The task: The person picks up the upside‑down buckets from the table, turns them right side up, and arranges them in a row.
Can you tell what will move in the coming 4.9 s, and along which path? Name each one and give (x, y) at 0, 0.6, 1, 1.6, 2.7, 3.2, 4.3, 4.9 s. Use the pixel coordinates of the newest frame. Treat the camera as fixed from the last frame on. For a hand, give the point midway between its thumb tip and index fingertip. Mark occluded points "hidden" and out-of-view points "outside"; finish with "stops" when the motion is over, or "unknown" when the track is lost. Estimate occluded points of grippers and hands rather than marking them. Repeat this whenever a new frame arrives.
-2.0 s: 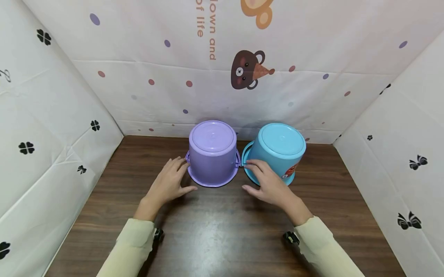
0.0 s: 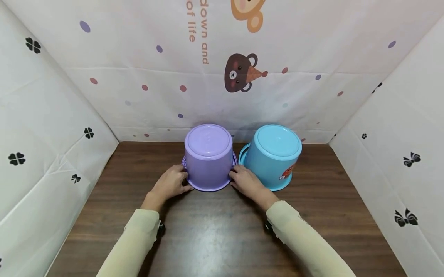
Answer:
left hand: (189, 186) (187, 181) (187, 182) (187, 186) (184, 184) (181, 182) (182, 180) (181, 174)
right hand: (232, 181) (232, 178) (232, 178) (232, 182) (236, 182) (237, 183) (242, 182) (247, 175)

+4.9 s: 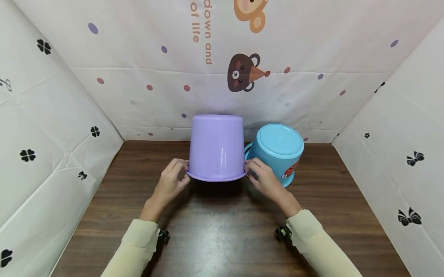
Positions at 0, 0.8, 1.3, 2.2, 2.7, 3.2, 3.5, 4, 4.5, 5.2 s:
purple plastic bucket: (217, 149) (218, 141) (219, 144) (218, 155) (217, 156) (215, 154) (214, 154) (212, 159) stops
left hand: (184, 172) (184, 166) (185, 161) (185, 151) (184, 145) (184, 139) (183, 136) (182, 137) (183, 139) (179, 140)
right hand: (249, 174) (251, 167) (255, 160) (253, 149) (252, 146) (250, 142) (248, 140) (244, 141) (242, 142) (242, 145)

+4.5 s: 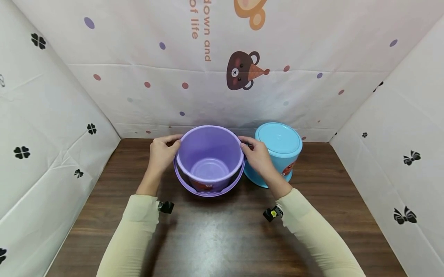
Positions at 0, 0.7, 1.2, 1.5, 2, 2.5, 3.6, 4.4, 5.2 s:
purple plastic bucket: (210, 160) (209, 160) (209, 159) (209, 159) (209, 155) (208, 150) (206, 146) stops
left hand: (181, 138) (178, 139) (179, 151) (179, 150) (180, 146) (180, 140) (178, 134) (175, 133) (181, 129)
right hand: (240, 141) (241, 144) (238, 155) (239, 154) (238, 149) (237, 141) (233, 135) (232, 135) (252, 139)

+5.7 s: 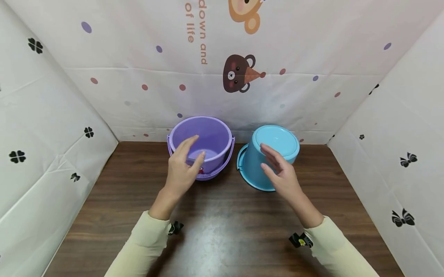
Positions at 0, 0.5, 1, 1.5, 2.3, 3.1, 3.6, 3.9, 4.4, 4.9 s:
left hand: (202, 144) (229, 165) (246, 178) (250, 181) (250, 183) (248, 184) (250, 183) (250, 183) (248, 182) (248, 179)
right hand: (264, 156) (281, 166) (292, 178) (297, 180) (294, 183) stops

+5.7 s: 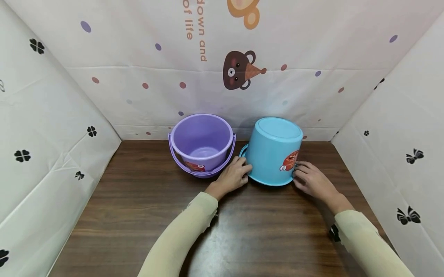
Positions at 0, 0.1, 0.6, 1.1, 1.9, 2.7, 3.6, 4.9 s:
left hand: (247, 175) (247, 175) (247, 175) (247, 172) (248, 172) (251, 171) (253, 155) (250, 134)
right hand: (298, 180) (298, 181) (301, 179) (304, 177) (308, 174) (313, 170) (320, 158) (317, 142)

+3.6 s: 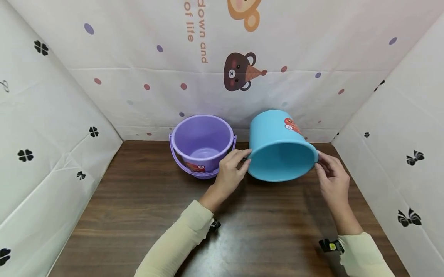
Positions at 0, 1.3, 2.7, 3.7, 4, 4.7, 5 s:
light blue plastic bucket: (281, 147) (279, 149) (278, 155) stops
left hand: (253, 155) (250, 134) (251, 136) (252, 137) (252, 142) stops
right hand: (320, 159) (317, 143) (312, 142) (311, 141) (311, 147) (310, 150) (309, 149)

